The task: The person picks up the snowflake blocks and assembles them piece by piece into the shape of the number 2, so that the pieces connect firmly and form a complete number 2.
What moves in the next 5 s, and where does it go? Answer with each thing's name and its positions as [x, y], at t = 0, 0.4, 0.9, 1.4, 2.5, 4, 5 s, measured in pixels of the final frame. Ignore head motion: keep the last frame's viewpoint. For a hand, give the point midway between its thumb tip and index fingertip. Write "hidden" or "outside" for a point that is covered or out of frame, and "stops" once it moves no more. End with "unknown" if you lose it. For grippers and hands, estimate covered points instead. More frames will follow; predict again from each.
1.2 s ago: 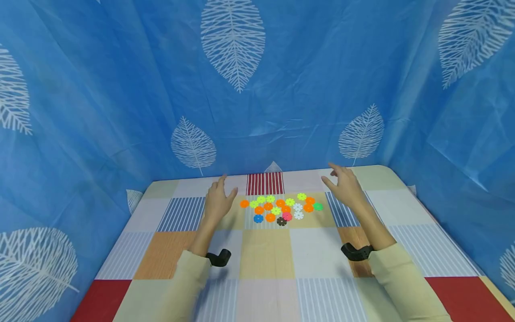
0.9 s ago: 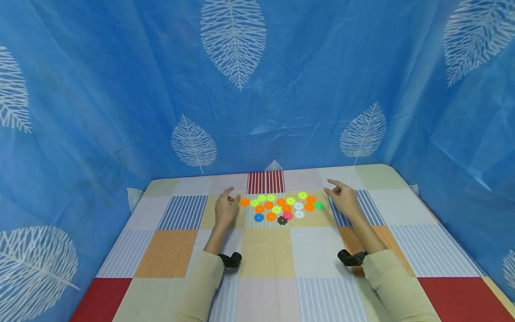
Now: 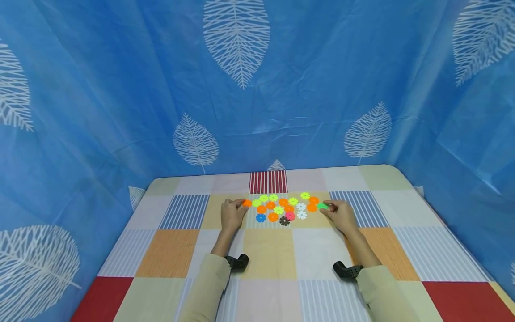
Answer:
orange snowflake block: [247, 203] [248, 209] [272, 211] [277, 214] [269, 220] [271, 226] [257, 237]
green snowflake block: [322, 206] [323, 205] [294, 207] [287, 211] [276, 218] [275, 224] [262, 230]
dark brown snowflake block: [284, 221] [284, 221] [284, 221] [284, 221] [284, 221] [283, 221] [267, 225]
left hand: [247, 205] [249, 209] [273, 207] [278, 212] [269, 219] [271, 225] [266, 220]
right hand: [325, 207] [326, 204] [299, 209] [293, 214] [286, 220] [285, 220] [271, 226]

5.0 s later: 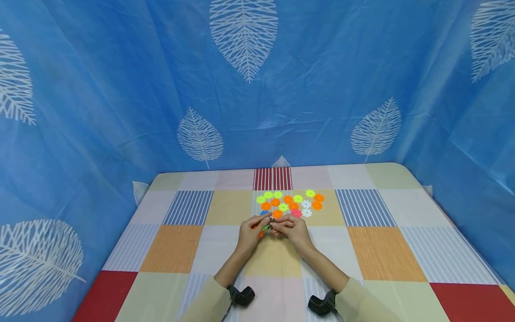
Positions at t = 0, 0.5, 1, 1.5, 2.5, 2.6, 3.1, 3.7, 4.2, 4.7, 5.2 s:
orange snowflake block: [262, 234] [250, 229] [249, 229] [251, 231] [250, 231] [250, 231] [239, 224] [241, 224] [244, 226] [247, 229] [248, 234]
green snowflake block: [266, 228] [253, 222] [252, 221] [254, 223] [254, 223] [254, 223] [240, 217] [243, 217] [246, 219] [249, 221] [250, 225]
dark brown snowflake block: [271, 223] [256, 215] [256, 215] [259, 217] [259, 218] [258, 218] [244, 210] [246, 212] [250, 213] [254, 215] [253, 218]
blue snowflake block: [265, 214] [265, 214] [267, 214] [268, 217] [267, 219] [266, 219] [251, 208] [253, 209] [257, 211] stops
neon yellow snowflake block: [261, 199] [261, 199] [261, 199] [261, 199] [261, 199] [261, 199] [261, 199] [263, 199] [268, 211] stops
left hand: [271, 217] [256, 212] [254, 211] [258, 214] [259, 216] [260, 216] [243, 209] [245, 209] [249, 211] stops
right hand: [276, 224] [269, 215] [269, 215] [271, 219] [270, 222] [270, 222] [267, 202] [264, 199] [272, 211] [270, 211] [268, 208]

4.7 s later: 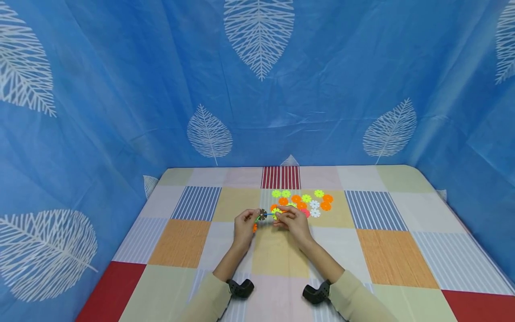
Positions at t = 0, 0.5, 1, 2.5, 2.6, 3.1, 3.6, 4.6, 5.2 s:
orange snowflake block: [255, 228] [256, 233] [259, 244] [257, 244] [255, 245] [252, 246] [254, 242] [258, 245] [259, 250]
green snowflake block: [257, 220] [259, 224] [259, 233] [257, 234] [255, 234] [253, 236] [253, 232] [256, 236] [257, 240]
dark brown snowflake block: [262, 215] [262, 217] [260, 225] hidden hidden hidden hidden hidden [257, 230]
blue snowflake block: [268, 214] [266, 214] [264, 219] [261, 220] [260, 221] [259, 223] [257, 218] [258, 221] [260, 225]
neon yellow snowflake block: [276, 213] [274, 210] [268, 213] [267, 214] [267, 215] [266, 218] [262, 211] [261, 214] [264, 217]
neon yellow snowflake block: [277, 193] [277, 193] [277, 193] [277, 193] [277, 193] [277, 193] [277, 193] [281, 203] [279, 212]
right hand: [279, 211] [277, 207] [273, 210] [278, 217] [278, 217] [277, 219] [275, 202] [282, 200] [282, 212]

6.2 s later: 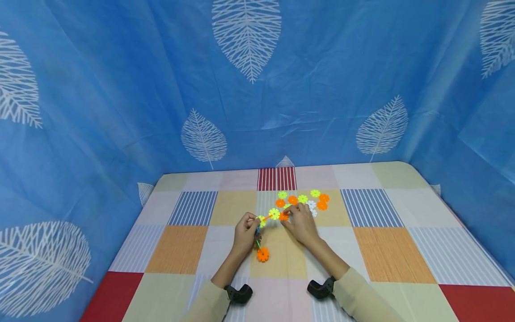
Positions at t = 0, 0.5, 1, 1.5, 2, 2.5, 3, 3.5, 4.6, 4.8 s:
orange snowflake block: [263, 255] [263, 255] [262, 256] [263, 256] [267, 259] [275, 270] [274, 270] [277, 263] stops
green snowflake block: [259, 245] [259, 245] [259, 246] [260, 246] [262, 250] [268, 264] stops
dark brown snowflake block: [257, 237] [257, 237] [258, 238] [259, 238] [260, 242] [262, 257] stops
blue snowflake block: [258, 230] [258, 230] [259, 231] [260, 231] [262, 235] [262, 248] stops
neon yellow snowflake block: [262, 221] [261, 221] [263, 223] [264, 222] [265, 226] [263, 239] [263, 239] stops
orange snowflake block: [268, 217] [267, 217] [270, 219] [270, 219] [270, 222] [267, 230] [267, 231] [261, 228] stops
neon yellow snowflake block: [274, 214] [274, 214] [276, 216] [277, 216] [277, 218] [274, 224] [273, 225] [265, 220] stops
orange snowflake block: [284, 216] [289, 217] [287, 218] [287, 219] [287, 220] [282, 225] [282, 226] [273, 218] stops
orange snowflake block: [280, 203] [280, 203] [280, 203] [280, 203] [280, 203] [280, 203] [280, 203] [280, 203] [282, 219] [282, 220]
left hand: [260, 221] [261, 222] [263, 223] [264, 223] [266, 224] [272, 228] [272, 228] [265, 223] stops
right hand: [284, 218] [288, 219] [290, 221] [289, 222] [287, 223] [285, 227] [283, 228] [280, 201] [284, 216] [284, 217]

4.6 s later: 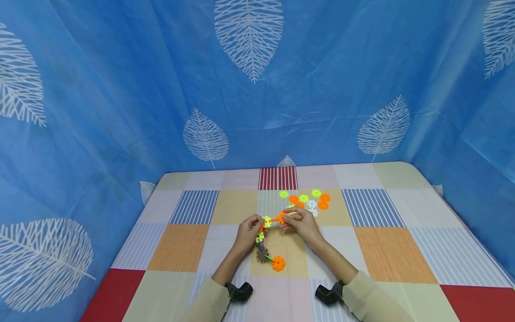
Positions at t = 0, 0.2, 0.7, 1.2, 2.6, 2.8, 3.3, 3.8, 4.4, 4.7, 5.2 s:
orange snowflake block: [278, 263] [278, 264] [289, 258] [297, 255] [295, 259] stops
green snowflake block: [270, 259] [269, 260] [280, 256] [289, 258] [286, 262] stops
dark brown snowflake block: [262, 255] [262, 256] [272, 253] [281, 260] [278, 264] stops
blue snowflake block: [261, 246] [261, 247] [267, 246] [273, 256] [270, 259] stops
neon yellow snowflake block: [260, 237] [260, 238] [264, 237] [265, 250] [263, 253] stops
orange snowflake block: [262, 229] [262, 230] [265, 228] [264, 241] [262, 244] stops
neon yellow snowflake block: [266, 222] [267, 222] [267, 220] [264, 233] [262, 235] stops
orange snowflake block: [274, 220] [274, 221] [273, 217] [266, 225] [266, 228] stops
orange snowflake block: [282, 218] [282, 219] [280, 213] [270, 218] [269, 221] stops
neon yellow snowflake block: [283, 194] [283, 194] [283, 194] [283, 194] [280, 218] [280, 219] stops
neon yellow snowflake block: [291, 206] [291, 206] [291, 206] [291, 206] [291, 206] [291, 206] [291, 206] [291, 206] [291, 212] [287, 219] [285, 220]
right hand: [285, 215] [285, 216] [284, 212] [277, 206] [283, 222] [283, 222] [283, 227] [283, 218] [293, 212] [292, 217] [290, 219]

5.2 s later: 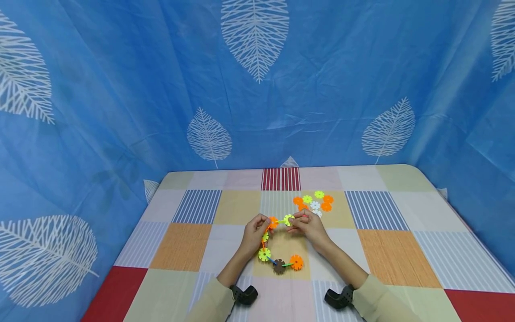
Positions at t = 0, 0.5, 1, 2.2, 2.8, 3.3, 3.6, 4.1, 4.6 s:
orange snowflake block: [298, 200] [298, 200] [298, 201] [304, 214] [304, 216] [304, 219] [305, 219] [303, 218] [301, 216]
right hand: [293, 219] [293, 221] [298, 206] [307, 216] [308, 216] [307, 220] [306, 221] [309, 211] [313, 210]

